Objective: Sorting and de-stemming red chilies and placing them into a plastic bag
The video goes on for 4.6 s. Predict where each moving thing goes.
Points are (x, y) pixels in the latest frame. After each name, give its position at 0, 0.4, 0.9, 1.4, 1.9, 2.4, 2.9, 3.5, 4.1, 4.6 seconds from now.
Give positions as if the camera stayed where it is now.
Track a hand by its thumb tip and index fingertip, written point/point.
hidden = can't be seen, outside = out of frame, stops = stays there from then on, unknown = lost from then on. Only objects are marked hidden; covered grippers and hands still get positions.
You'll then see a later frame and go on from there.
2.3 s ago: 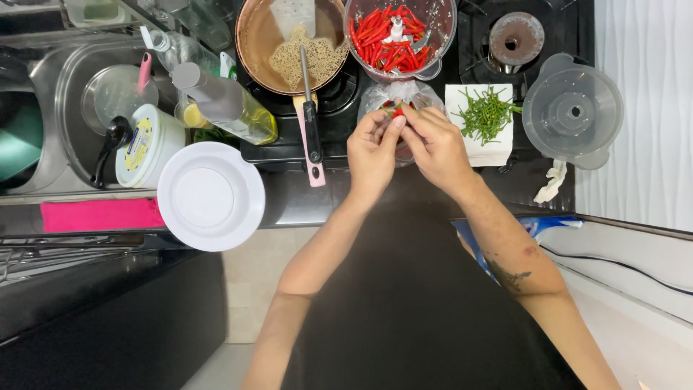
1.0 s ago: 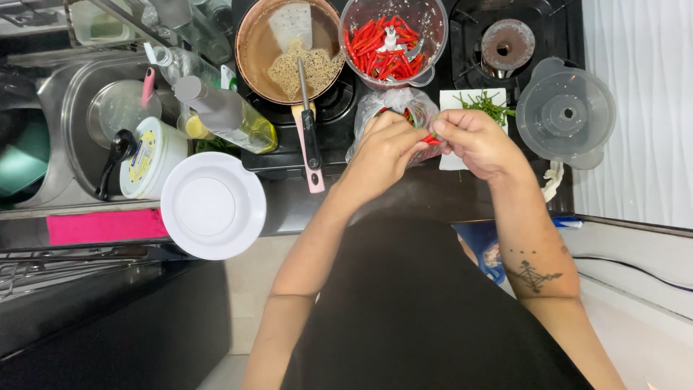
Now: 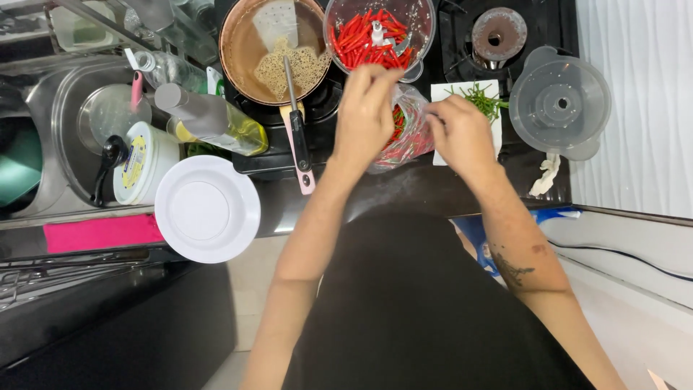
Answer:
clear plastic bag of chilies: (405, 130) (389, 123) (394, 123) (390, 119) (399, 123) (398, 121) (394, 122) stops
left hand: (385, 88)/(400, 72) (395, 147)/(395, 131) (418, 146)/(424, 115) (406, 140)/(399, 117) (385, 130)/(383, 120) (396, 142)/(392, 111) (386, 142)/(386, 107) (386, 141)/(391, 113) (398, 131)/(397, 122) (397, 122)/(400, 115)
right hand: (432, 117)/(426, 112) (420, 143)/(415, 130) (435, 147)/(436, 137) (437, 130)/(419, 120) (435, 141)/(427, 126) (418, 137)/(417, 122) (403, 133)/(405, 119) (400, 143)/(408, 134) (414, 125)/(412, 121) (440, 106)/(435, 115)

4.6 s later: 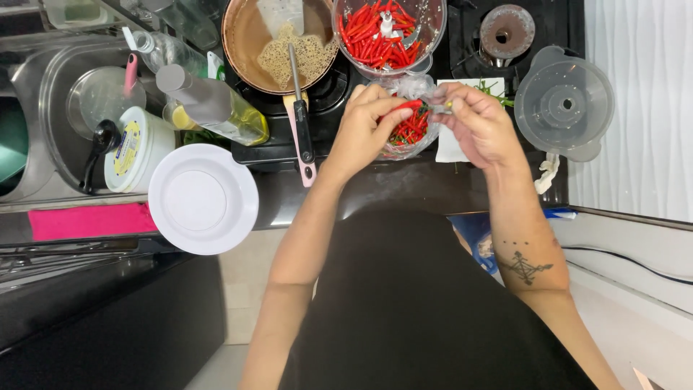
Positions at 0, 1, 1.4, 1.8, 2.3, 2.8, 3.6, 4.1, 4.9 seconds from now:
red chili: hidden hidden hidden (399, 124) (415, 128) hidden hidden hidden hidden
left hand: (410, 115)/(412, 108) (376, 100)/(384, 88) (408, 122)/(403, 126) (398, 126)/(400, 127) (413, 128)/(420, 128) (388, 51)/(397, 26) (386, 137)/(398, 89) (403, 97)/(407, 91) (420, 119)/(423, 117)
right hand: (453, 100)/(447, 109) (404, 114)/(410, 112) (409, 126)/(415, 125) (415, 117)/(416, 113) (425, 121)/(418, 126) (488, 108)/(482, 100) (432, 111)/(433, 106) (431, 119)/(430, 114) (436, 115)/(434, 112)

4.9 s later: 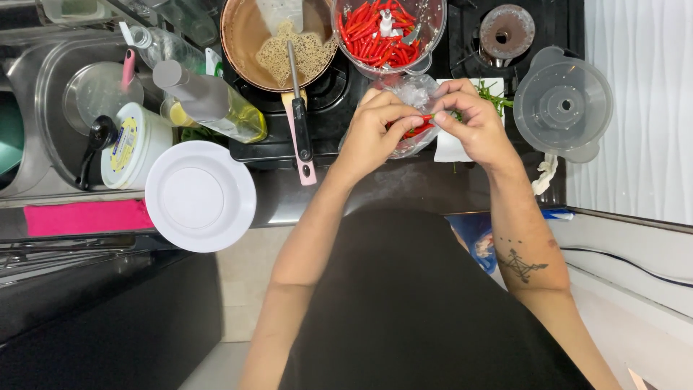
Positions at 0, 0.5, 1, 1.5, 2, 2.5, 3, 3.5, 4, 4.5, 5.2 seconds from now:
clear plastic bag of chilies: (403, 110) (403, 110) (403, 110) (395, 115) (404, 115) (416, 118) stops
red chili: (420, 121) (397, 62) hidden hidden hidden hidden hidden hidden hidden hidden hidden
red chili: hidden hidden hidden hidden (388, 105) (402, 95) (425, 106) hidden hidden hidden hidden
red chili: hidden hidden hidden hidden (448, 93) (444, 95) (444, 93) (492, 82) (498, 99) (446, 123) (443, 109)
left hand: (419, 119)/(422, 116) (400, 60)/(406, 54) (395, 98)/(401, 96) (392, 141)/(397, 110) (404, 141)/(401, 108) (407, 103)/(409, 93) (426, 115)/(431, 111) (397, 53)/(395, 32) (423, 82)/(432, 53) (443, 127)/(447, 124) (432, 109)/(441, 103)
right hand: (435, 115)/(433, 112) (483, 94)/(481, 95) (424, 123)/(417, 124) (414, 119)/(415, 112) (459, 92)/(464, 89) (441, 98)/(442, 91) (439, 99)/(430, 99) (490, 89)/(489, 94) (502, 104)/(497, 100) (455, 120)/(456, 112) (474, 102)/(461, 101)

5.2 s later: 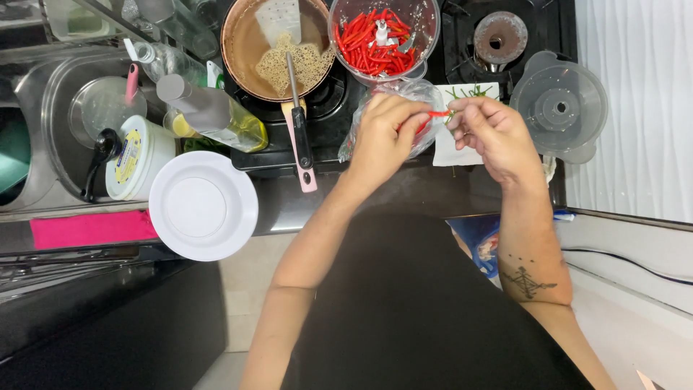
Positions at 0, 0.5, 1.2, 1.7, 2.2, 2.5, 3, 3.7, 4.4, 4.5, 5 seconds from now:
clear plastic bag of chilies: (401, 114) (401, 114) (382, 119) (400, 107) (440, 110) (440, 110) (440, 110) (440, 110) (403, 116) (403, 117) (398, 113)
red chili: hidden hidden hidden hidden (419, 61) (428, 82) (438, 95) hidden hidden hidden hidden
left hand: (426, 114)/(433, 109) (379, 87)/(386, 71) (340, 48)/(347, 40) (387, 50)/(397, 48) (416, 56)/(420, 37) (425, 74)/(429, 57) (426, 90)/(429, 80) (413, 106)/(416, 95) (401, 143)/(401, 129) (399, 137)/(399, 129) (418, 116)/(401, 90)
right hand: (467, 106)/(454, 106) (427, 120)/(419, 115) (410, 125)/(408, 116) (420, 118)/(418, 109) (437, 76)/(426, 69) (441, 88)/(433, 87) (456, 105)/(452, 103) (464, 105)/(462, 96) (419, 122)/(420, 115) (422, 115)/(421, 111) (432, 109)/(428, 101)

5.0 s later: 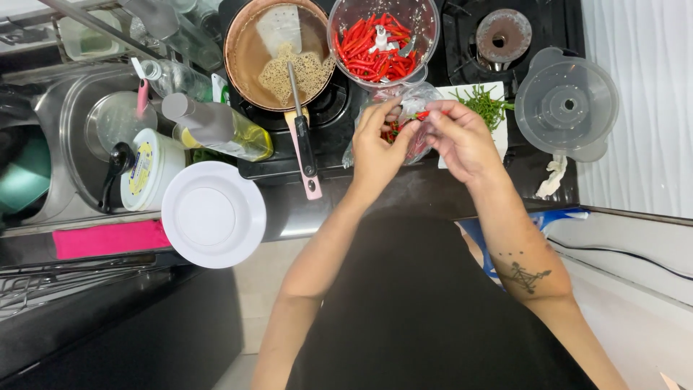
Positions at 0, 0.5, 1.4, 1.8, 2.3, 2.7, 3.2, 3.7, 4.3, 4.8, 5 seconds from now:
left hand: (417, 124)/(399, 99) (421, 129)/(425, 119) (354, 61)/(372, 30) (395, 153)/(394, 141) (391, 164)/(389, 167) (380, 152)/(379, 158) (379, 158)/(377, 158) (395, 136)/(391, 127) (410, 141)/(416, 140) (376, 59)/(379, 45) (371, 57)/(372, 29)
right hand: (432, 116)/(428, 108) (428, 116)/(430, 112) (490, 109)/(486, 97) (412, 149)/(410, 131) (417, 157)/(428, 161) (402, 144)/(402, 134) (407, 132)/(402, 125) (402, 133)/(400, 125) (415, 123)/(411, 130) (473, 109)/(471, 105) (472, 110)/(474, 98)

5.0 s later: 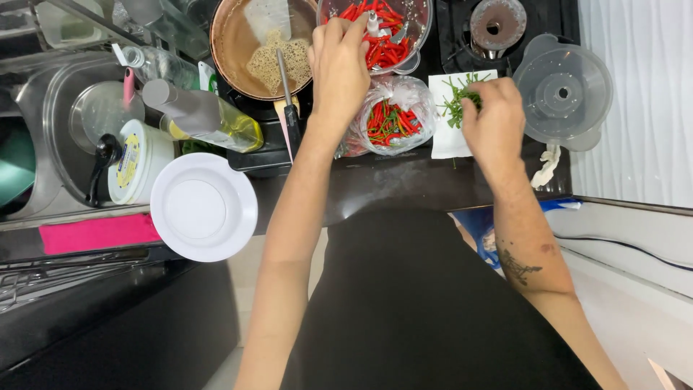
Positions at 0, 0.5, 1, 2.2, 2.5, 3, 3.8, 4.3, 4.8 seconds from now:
red chili: hidden hidden (415, 155) (406, 153) (401, 159) (391, 120) (374, 55) hidden hidden
left hand: (362, 44)/(363, 15) (375, 100)/(377, 80) (400, 133)/(407, 133) (409, 135)/(416, 129) (410, 136)/(423, 131) (370, 122)/(375, 116) (371, 59)/(377, 53) (391, 110)/(393, 109) (383, 138)/(385, 121)
right hand: (466, 100)/(469, 87) (403, 129)/(414, 128) (411, 149)/(413, 147) (412, 125)/(413, 119) (429, 125)/(427, 130) (457, 103)/(459, 95) (456, 98)/(454, 102) (466, 96)/(466, 88) (411, 131)/(408, 114)

